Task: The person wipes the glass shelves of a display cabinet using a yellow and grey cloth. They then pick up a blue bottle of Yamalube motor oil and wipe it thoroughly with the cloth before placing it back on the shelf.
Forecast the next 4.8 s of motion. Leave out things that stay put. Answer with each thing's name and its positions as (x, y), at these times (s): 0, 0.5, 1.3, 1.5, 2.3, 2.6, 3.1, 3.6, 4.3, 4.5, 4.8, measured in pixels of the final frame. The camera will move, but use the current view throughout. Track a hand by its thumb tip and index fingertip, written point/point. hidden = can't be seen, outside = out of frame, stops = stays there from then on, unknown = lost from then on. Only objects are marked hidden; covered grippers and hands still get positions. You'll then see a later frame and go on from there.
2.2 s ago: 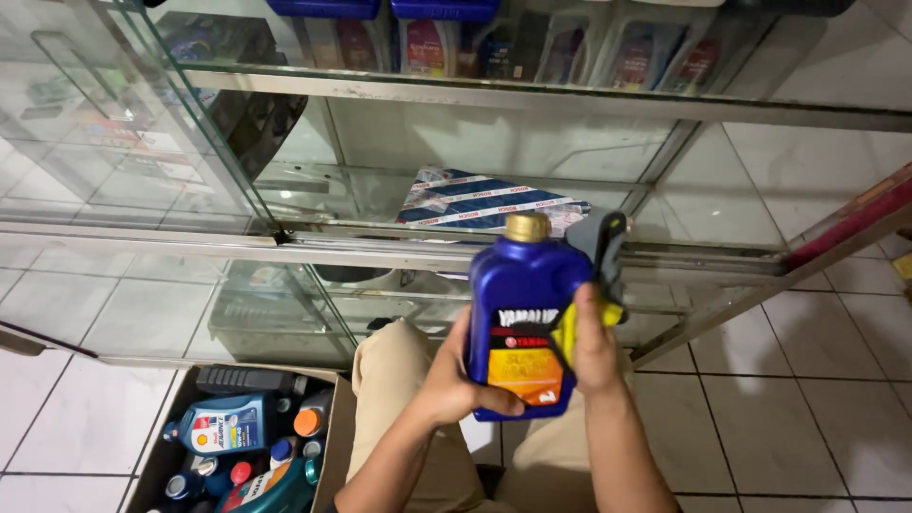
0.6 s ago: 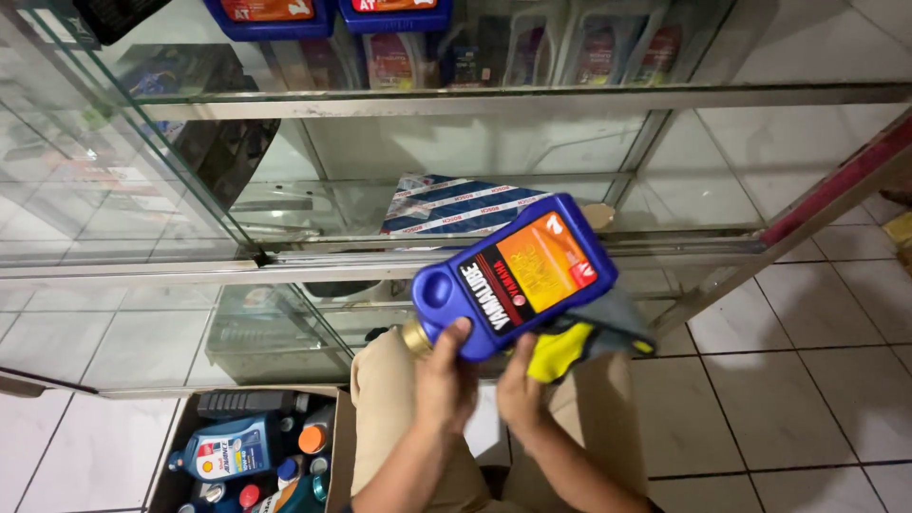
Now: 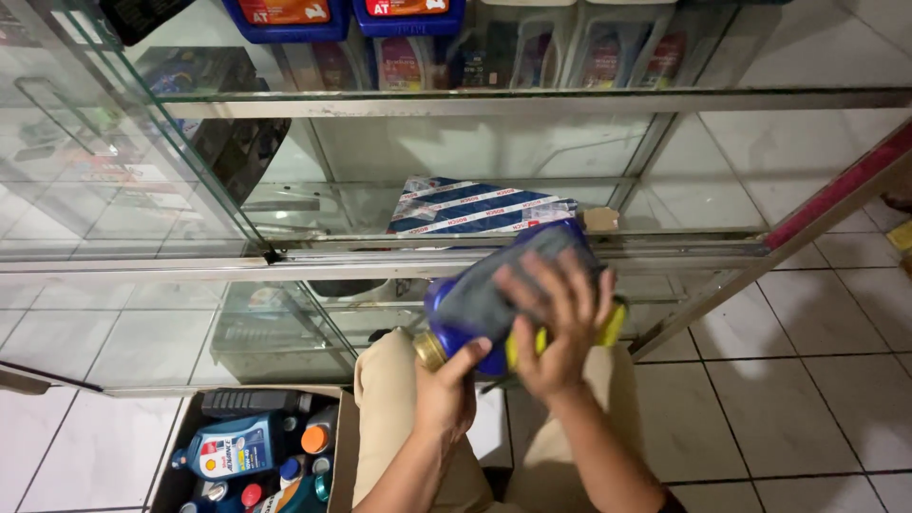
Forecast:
blue Yamalube oil bottle: (502, 296) (509, 317) (486, 313) (500, 336) (495, 273) (487, 265) (504, 268) (505, 279) (508, 289) (521, 281) (521, 262)
yellow and grey cloth: (520, 292) (483, 324) (570, 293) (589, 293) (561, 324) (603, 237) (485, 200) (534, 196) (539, 216) (544, 238) (510, 286)
left hand: (481, 346)/(469, 316) (483, 382)/(463, 332) (446, 361)/(438, 318) (441, 378)/(444, 320) (509, 335)/(505, 302) (493, 319)/(481, 284) (498, 323)/(491, 276) (494, 325)/(492, 280) (504, 329)/(496, 296) (506, 330)/(501, 298) (493, 319)/(495, 294)
right hand: (515, 318)/(498, 279) (470, 364)/(441, 308) (583, 303)/(590, 258) (595, 292)/(586, 241) (557, 317)/(551, 296) (615, 212)/(616, 182) (472, 180)/(476, 170) (459, 218)/(474, 196) (481, 240)/(485, 192) (549, 268)/(559, 213) (515, 316)/(511, 269)

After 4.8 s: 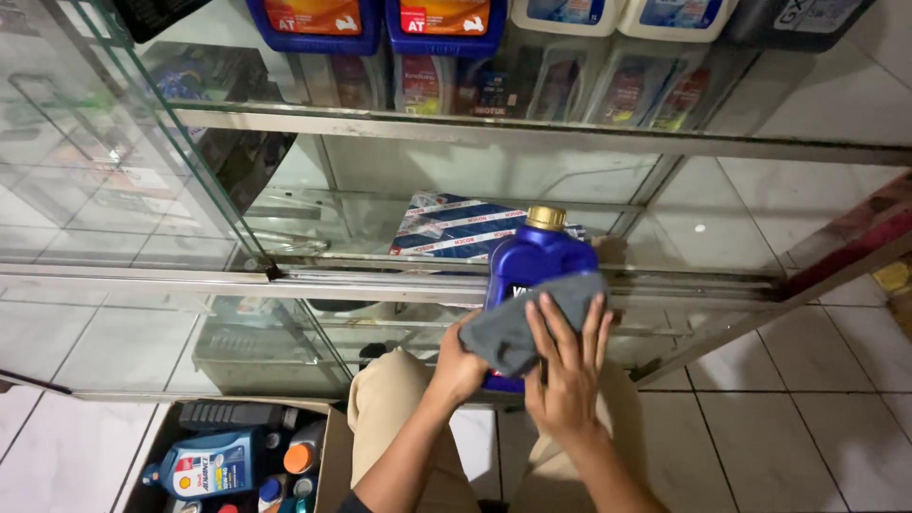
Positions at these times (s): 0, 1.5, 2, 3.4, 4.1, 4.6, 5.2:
blue Yamalube oil bottle: (536, 292) (520, 304) (529, 331) (535, 325) (513, 350) (543, 350) (527, 317)
yellow and grey cloth: (530, 322) (535, 274) (545, 326) (530, 385) (551, 315) (577, 283) (543, 327)
left hand: (505, 349)/(507, 323) (519, 363)/(513, 326) (521, 394)/(515, 348) (501, 393)/(503, 357) (513, 408)/(479, 386) (543, 421)/(521, 374) (517, 401)/(510, 352)
right hand: (533, 352)/(533, 305) (548, 301)/(561, 243) (561, 350)/(581, 294) (530, 443)/(561, 348) (489, 336)/(496, 297) (585, 297)/(605, 260) (532, 353)/(533, 302)

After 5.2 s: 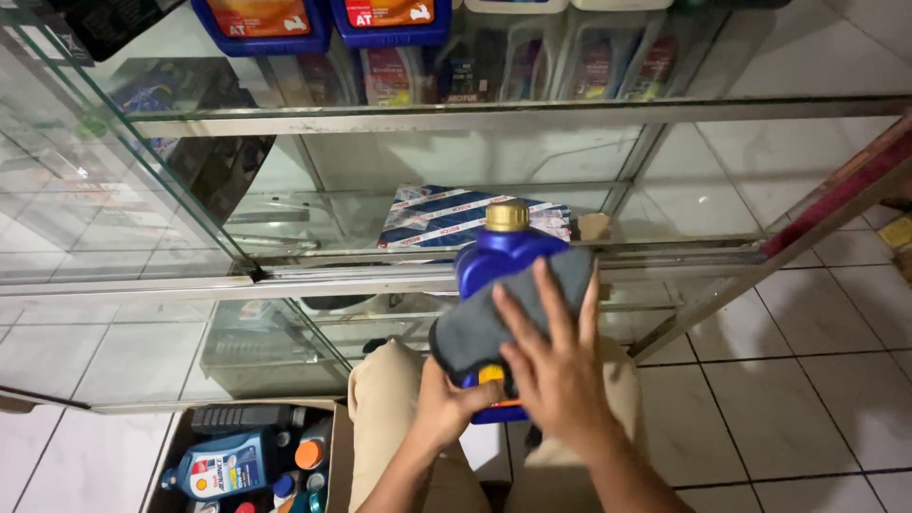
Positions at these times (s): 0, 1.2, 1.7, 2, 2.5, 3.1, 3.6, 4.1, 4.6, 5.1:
blue Yamalube oil bottle: (504, 306) (497, 323) (505, 320) (487, 351) (490, 328) (476, 336) (477, 356) (460, 353) (493, 282) (496, 272)
yellow and grey cloth: (513, 313) (597, 279) (545, 345) (545, 300) (571, 333) (572, 314) (478, 350) (531, 362) (579, 318) (489, 301)
left hand: (498, 389)/(490, 341) (464, 358)/(461, 318) (475, 357)/(471, 332) (477, 389)/(476, 346) (448, 373)/(447, 323) (457, 385)/(449, 332) (484, 415)/(472, 357) (428, 344)/(417, 285) (515, 357)/(482, 300) (491, 361)/(483, 314)
right hand: (506, 340)/(501, 289) (592, 295)/(591, 270) (495, 382)/(505, 329) (515, 306)/(520, 257) (570, 342)/(589, 310) (567, 331)/(592, 302) (470, 366)/(464, 297) (528, 403)/(521, 321) (559, 330)/(549, 319) (466, 342)/(446, 290)

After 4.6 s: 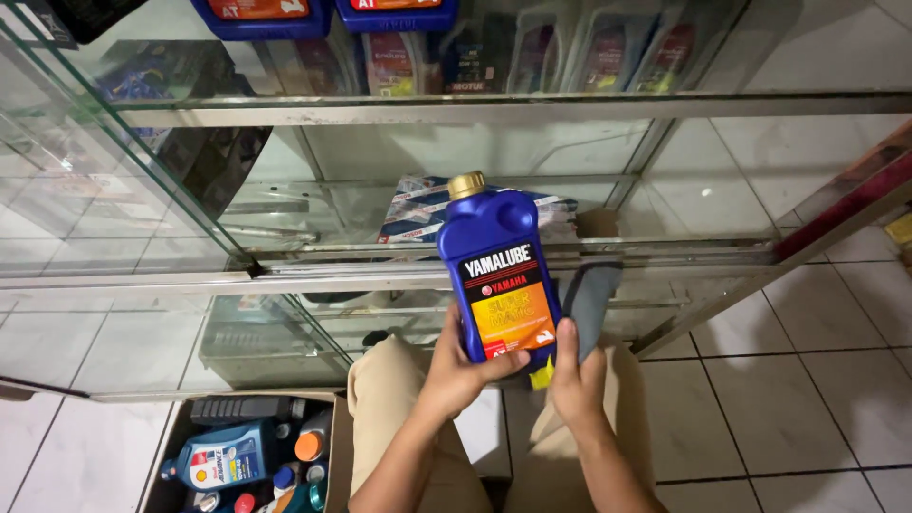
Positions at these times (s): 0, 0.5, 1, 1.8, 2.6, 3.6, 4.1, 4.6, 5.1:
blue Yamalube oil bottle: (499, 278) (501, 264) (495, 274) (504, 281) (498, 295) (516, 293) (518, 294) (499, 287) (482, 259)
yellow and grey cloth: (587, 313) (496, 299) (507, 241) (545, 215) (487, 228) (567, 252) (530, 197) (545, 229) (492, 277)
left hand: (522, 356)/(487, 296) (495, 356)/(486, 308) (495, 332)/(473, 286) (505, 356)/(488, 288) (495, 350)/(473, 286) (497, 356)/(483, 297) (504, 364)/(495, 303) (503, 360)/(491, 306) (483, 329)/(471, 298)
right hand: (566, 326)/(556, 314) (472, 342)/(451, 288) (492, 269)/(509, 206) (524, 192)/(514, 191) (421, 256)/(435, 230) (555, 249)/(586, 214) (520, 179)/(515, 188) (544, 247)/(549, 215) (495, 312)/(481, 270)

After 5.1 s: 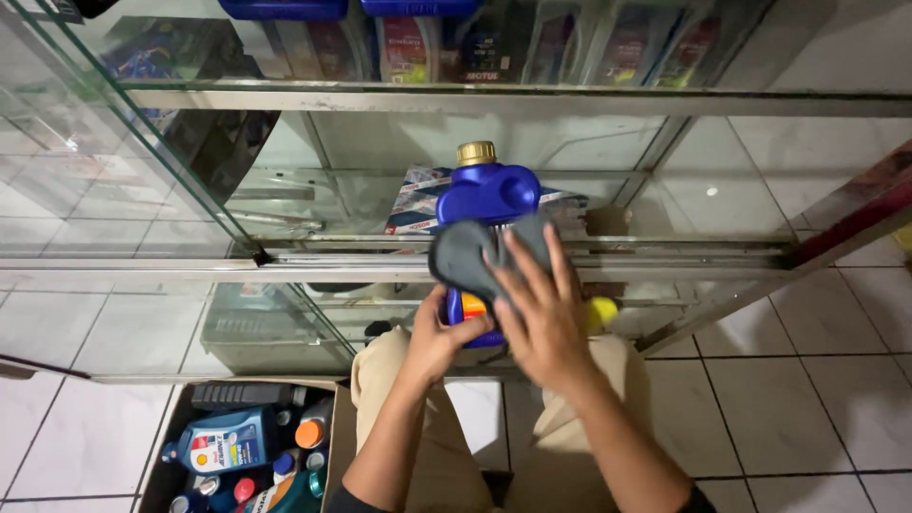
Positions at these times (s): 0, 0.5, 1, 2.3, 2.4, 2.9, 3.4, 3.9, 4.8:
blue Yamalube oil bottle: (487, 245) (476, 253) (485, 265) (562, 353) (556, 353) (518, 315) (558, 350) (539, 330) (511, 349)
yellow and grey cloth: (499, 264) (483, 240) (523, 339) (626, 229) (616, 231) (565, 334) (650, 269) (631, 324) (562, 293)
left hand: (486, 316)/(474, 284) (450, 286)/(470, 277) (451, 305)/(497, 295) (534, 412)/(529, 355) (533, 407)/(529, 355) (482, 363)/(490, 316) (525, 451)/(508, 369) (532, 422)/(504, 358) (494, 415)/(471, 343)
right hand: (500, 299)/(488, 256) (478, 278)/(471, 229) (499, 380)/(514, 356) (645, 286)/(602, 266) (639, 287)/(602, 262) (556, 371)/(564, 335) (659, 308)/(615, 293) (573, 371)/(570, 354) (596, 302)/(562, 266)

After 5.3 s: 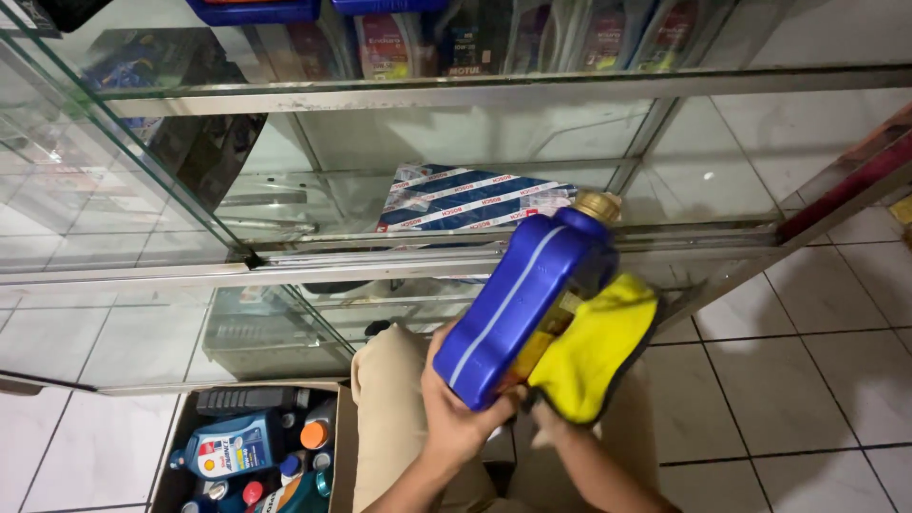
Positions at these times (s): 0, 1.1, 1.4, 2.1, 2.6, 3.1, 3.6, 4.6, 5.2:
blue Yamalube oil bottle: (524, 302) (499, 316) (505, 326) (492, 302) (462, 308) (475, 325) (488, 308) (518, 281) (456, 319)
yellow and grey cloth: (596, 349) (636, 302) (675, 263) (445, 366) (519, 263) (518, 311) (528, 344) (579, 376) (525, 364)
left hand: (519, 389)/(473, 320) (472, 378)/(469, 330) (481, 385)/(474, 336) (446, 374)/(432, 337) (467, 390)/(436, 330) (476, 401)/(449, 336) (489, 396)/(455, 336) (436, 378)/(436, 278) (393, 318)/(439, 286)
right hand: (586, 345)/(581, 322) (693, 330)/(647, 287) (709, 266)/(745, 216) (429, 435)/(423, 346) (509, 262)/(511, 216) (467, 300)/(478, 268) (501, 359)/(551, 297) (554, 349)/(547, 294) (500, 378)/(505, 371)

